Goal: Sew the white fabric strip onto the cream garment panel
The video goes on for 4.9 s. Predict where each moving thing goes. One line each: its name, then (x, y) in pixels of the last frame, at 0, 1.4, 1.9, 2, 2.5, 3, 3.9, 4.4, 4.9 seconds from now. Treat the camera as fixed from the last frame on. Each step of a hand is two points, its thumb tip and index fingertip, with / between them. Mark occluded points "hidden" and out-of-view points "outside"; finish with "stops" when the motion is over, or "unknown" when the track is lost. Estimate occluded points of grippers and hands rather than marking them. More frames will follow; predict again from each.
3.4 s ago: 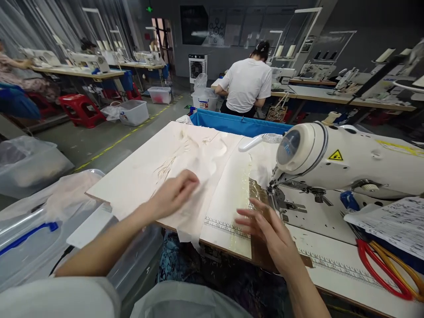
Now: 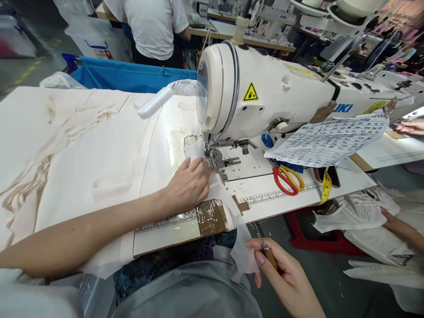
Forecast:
sheer white fabric piece: (222, 196) (214, 201) (214, 200) (214, 200) (212, 191) (210, 215) (209, 177) stops
wooden-handled awl: (269, 255) (238, 234) (237, 232) (236, 230) (229, 214) (231, 222) (221, 177) stops
left hand: (211, 182)/(211, 170) (206, 176)/(209, 164) (207, 174)/(210, 162) (208, 177)/(211, 166) (208, 180)/(212, 167) (203, 164)/(206, 165) (208, 162)/(206, 160) (207, 160)/(205, 159) (206, 157)/(202, 159)
right hand: (256, 252)/(244, 249) (229, 228)/(219, 226) (229, 229)/(219, 224) (228, 227)/(217, 223) (221, 212)/(212, 211) (219, 223)/(205, 207) (223, 180)/(217, 174) stops

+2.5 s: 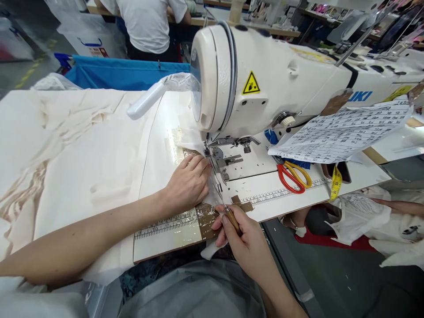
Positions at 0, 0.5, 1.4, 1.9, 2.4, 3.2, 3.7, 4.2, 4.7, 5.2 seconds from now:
sheer white fabric piece: (212, 193) (210, 219) (209, 178) (210, 178) (211, 175) (216, 216) (225, 225) (226, 226) (221, 226) (217, 215)
wooden-handled awl: (231, 217) (232, 230) (221, 178) (219, 175) (220, 175) (229, 229) (239, 251) (248, 239) (244, 235) (240, 214)
left hand: (208, 180)/(212, 167) (202, 164)/(206, 165) (208, 162)/(206, 159) (207, 160)/(205, 158) (205, 156)/(202, 158) (202, 166)/(208, 166) (198, 177)/(213, 168) (199, 173)/(213, 166) (198, 172)/(212, 165) (200, 166)/(213, 166)
right hand: (222, 215)/(213, 214) (219, 232)/(203, 214) (224, 181)/(218, 175) (222, 179)/(217, 172) (222, 179)/(218, 173) (230, 231)/(221, 225) (241, 253)/(227, 244) (242, 237)/(232, 235) (233, 232)/(224, 231) (235, 213)/(225, 208)

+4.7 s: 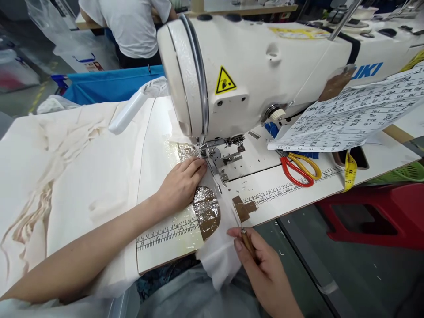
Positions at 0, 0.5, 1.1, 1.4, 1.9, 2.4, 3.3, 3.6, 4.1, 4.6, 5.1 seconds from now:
sheer white fabric piece: (222, 231) (217, 220) (210, 209) (208, 205) (204, 203) (203, 196) (202, 184) stops
wooden-handled awl: (246, 239) (240, 217) (230, 199) (226, 194) (220, 201) (215, 205) (218, 180) (217, 179) (216, 176) stops
left hand: (195, 177)/(208, 167) (196, 171)/(209, 169) (195, 168)/(205, 167) (196, 171)/(205, 169) (197, 171)/(205, 163) (202, 159)/(200, 162) (200, 158)/(202, 163) (199, 159)/(201, 162) (193, 163)/(199, 161) (197, 161)/(197, 164) (199, 161)/(197, 164)
right hand: (234, 238)/(226, 236) (235, 217)/(225, 212) (225, 200)/(217, 197) (221, 195)/(214, 191) (216, 201)/(206, 194) (214, 209)/(205, 199) (219, 183)/(214, 174) (218, 183)/(213, 174) (219, 183)/(215, 174) stops

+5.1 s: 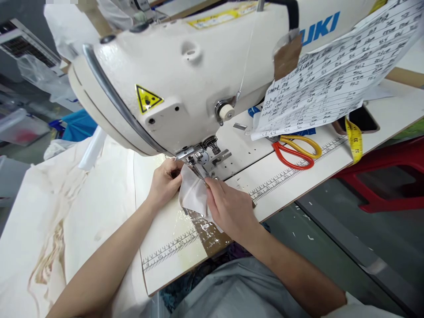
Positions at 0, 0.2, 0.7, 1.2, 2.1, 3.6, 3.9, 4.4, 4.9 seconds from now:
sheer white fabric piece: (193, 191) (193, 191) (193, 191) (193, 191) (201, 215) (208, 215) (210, 213) (206, 207) (196, 200)
wooden-handled awl: (205, 181) (205, 181) (205, 181) (206, 181) (223, 221) (223, 220) (221, 212) (216, 207) (212, 201)
left hand: (186, 170)/(186, 174) (188, 170)/(186, 174) (188, 169)/(187, 173) (187, 170)/(185, 171) (186, 181)/(198, 177) (197, 193)/(197, 173) (198, 194)/(197, 173) (197, 195)/(198, 175) (185, 183)/(191, 172)
right hand: (211, 189)/(207, 181) (210, 190)/(206, 180) (210, 189)/(206, 181) (210, 189)/(206, 181) (225, 221)/(218, 213) (226, 224)/(217, 213) (225, 215)/(216, 206) (221, 211)/(212, 203) (211, 206)/(205, 197)

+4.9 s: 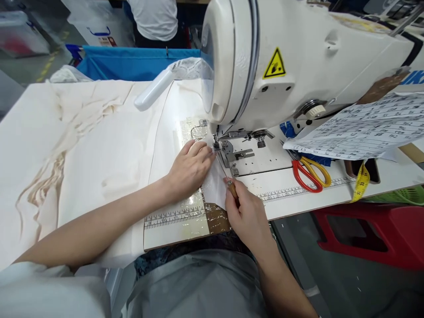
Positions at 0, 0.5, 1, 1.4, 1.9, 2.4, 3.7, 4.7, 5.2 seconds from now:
sheer white fabric piece: (213, 181) (217, 177) (210, 155) (206, 149) (203, 143) (199, 132) (191, 130) (203, 122) (192, 118)
wooden-handled awl: (231, 187) (237, 197) (256, 200) (256, 200) (255, 197) (231, 196) (247, 200) (251, 206) (252, 206)
left hand: (207, 162)/(214, 155) (220, 179)/(221, 164) (217, 180)/(221, 164) (219, 182)/(222, 164) (219, 182)/(221, 165) (216, 172)/(217, 157) (204, 166)/(205, 166) (202, 105)/(196, 98) unknown
right hand: (230, 191)/(223, 181) (236, 200)/(229, 191) (251, 200)/(243, 192) (251, 200)/(244, 192) (252, 199)/(252, 184) (225, 189)/(218, 182) (239, 202)/(238, 190) (243, 206)/(236, 198) (243, 206)/(237, 198)

